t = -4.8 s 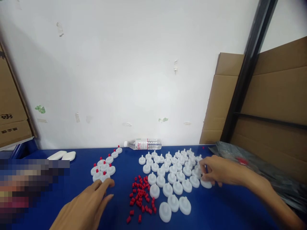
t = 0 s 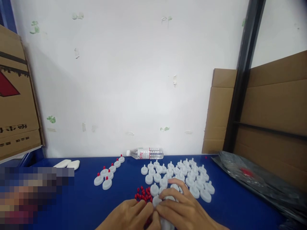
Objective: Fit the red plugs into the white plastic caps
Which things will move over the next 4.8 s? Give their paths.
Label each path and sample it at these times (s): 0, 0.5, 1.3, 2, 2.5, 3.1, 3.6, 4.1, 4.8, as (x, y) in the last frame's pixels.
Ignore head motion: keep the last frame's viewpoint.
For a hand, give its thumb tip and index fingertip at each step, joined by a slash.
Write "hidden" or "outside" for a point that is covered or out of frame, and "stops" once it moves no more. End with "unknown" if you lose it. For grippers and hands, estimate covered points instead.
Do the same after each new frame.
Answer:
white plastic cap: (157, 203) (195, 152) (202, 163) hidden hidden hidden hidden hidden hidden
white plastic cap: (107, 184) (107, 184) (107, 184) hidden hidden (160, 206) (187, 158) (208, 158) (210, 175)
red plug: (106, 178) (106, 178) (106, 178) hidden hidden (150, 206) (136, 190) (129, 181) hidden
left hand: (152, 215)/(154, 217) (134, 179)/(129, 191) (133, 186)/(136, 188) (113, 169)/(109, 177) (115, 174)/(112, 182) (154, 208)/(152, 211) (131, 171)/(123, 188) (131, 183)/(136, 180) (137, 183)/(140, 186)
right hand: (160, 216)/(156, 211) (191, 153)/(193, 150) (200, 158)/(202, 163) (203, 150)/(203, 159) (202, 148)/(202, 158) (155, 222)/(154, 198) (186, 160)/(184, 154) (208, 158)/(207, 158) (206, 163)/(214, 173)

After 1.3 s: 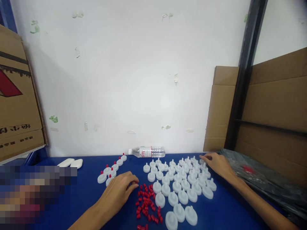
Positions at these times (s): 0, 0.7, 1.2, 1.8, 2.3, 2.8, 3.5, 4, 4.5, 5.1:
white plastic cap: (109, 182) hidden hidden (163, 202) (189, 155) (210, 155) (212, 172) stops
white plastic cap: (112, 174) (112, 174) (112, 174) (112, 174) (112, 174) (112, 174) (112, 174) hidden hidden (162, 203)
red plug: (110, 176) hidden hidden (154, 202) (140, 187) (132, 179) hidden hidden hidden hidden
red plug: (112, 169) (112, 169) (112, 169) (112, 169) (112, 169) (112, 169) (112, 169) hidden hidden (153, 200)
left hand: (135, 183)/(139, 186) (116, 167)/(112, 175) (118, 172)/(115, 180) (158, 204)/(156, 207) (134, 169)/(127, 185) (134, 180)/(138, 178) (140, 181)/(142, 184) (118, 164)/(117, 165) (113, 169)/(111, 171) (155, 198)/(154, 204)
right hand: (201, 156)/(203, 160) (204, 148)/(204, 156) (203, 145)/(203, 156) (159, 218)/(158, 195) (188, 158)/(185, 152) (209, 156)/(208, 155) (208, 161)/(215, 170) (209, 154)/(212, 160) (206, 150)/(208, 157) (158, 219)/(153, 194)

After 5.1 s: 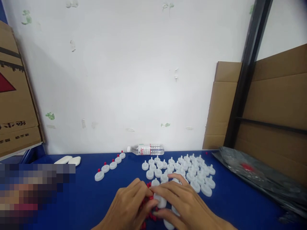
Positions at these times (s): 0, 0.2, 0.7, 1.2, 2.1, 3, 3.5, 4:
white plastic cap: (160, 201) (162, 200) (205, 147) (208, 156) hidden hidden hidden hidden
white plastic cap: (105, 169) (105, 169) (105, 169) (105, 169) hidden (150, 181) (164, 200) (188, 157)
red plug: (151, 198) (144, 189) (131, 172) hidden hidden hidden hidden hidden
red plug: (105, 163) (105, 163) (105, 163) (105, 163) hidden (142, 184) (140, 177) (139, 172)
left hand: (153, 197)/(152, 202) (153, 197)/(152, 212) (138, 172)/(139, 175) (132, 166)/(135, 167) (110, 166)/(108, 164) (143, 184)/(147, 184) (157, 201)/(155, 216) (138, 172)/(145, 171)
right hand: (155, 218)/(150, 192) (161, 203)/(156, 197) (202, 147)/(201, 146) (208, 154)/(207, 155) (204, 152)/(205, 156) (184, 169)/(178, 157) (164, 210)/(154, 192) (187, 163)/(187, 161)

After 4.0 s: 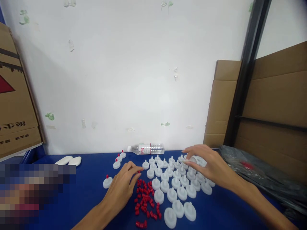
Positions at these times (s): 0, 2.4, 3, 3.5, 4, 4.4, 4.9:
white plastic cap: (189, 157) hidden (202, 210) stops
white plastic cap: (107, 183) (120, 174) (149, 198) (150, 201) (156, 191) (188, 151) (212, 195)
red plug: (107, 176) hidden hidden (143, 198) hidden hidden hidden
left hand: (139, 171)/(145, 170) (123, 164)/(119, 173) (146, 188)/(143, 202) (144, 197)/(144, 207) (144, 177)/(136, 199) (137, 168)/(129, 180) (135, 174)/(138, 173)
right hand: (187, 162)/(187, 160) (161, 199)/(162, 187) (142, 210)/(141, 186) (150, 211)/(145, 196) (166, 190)/(155, 179) (188, 152)/(184, 149) (208, 195)/(206, 190)

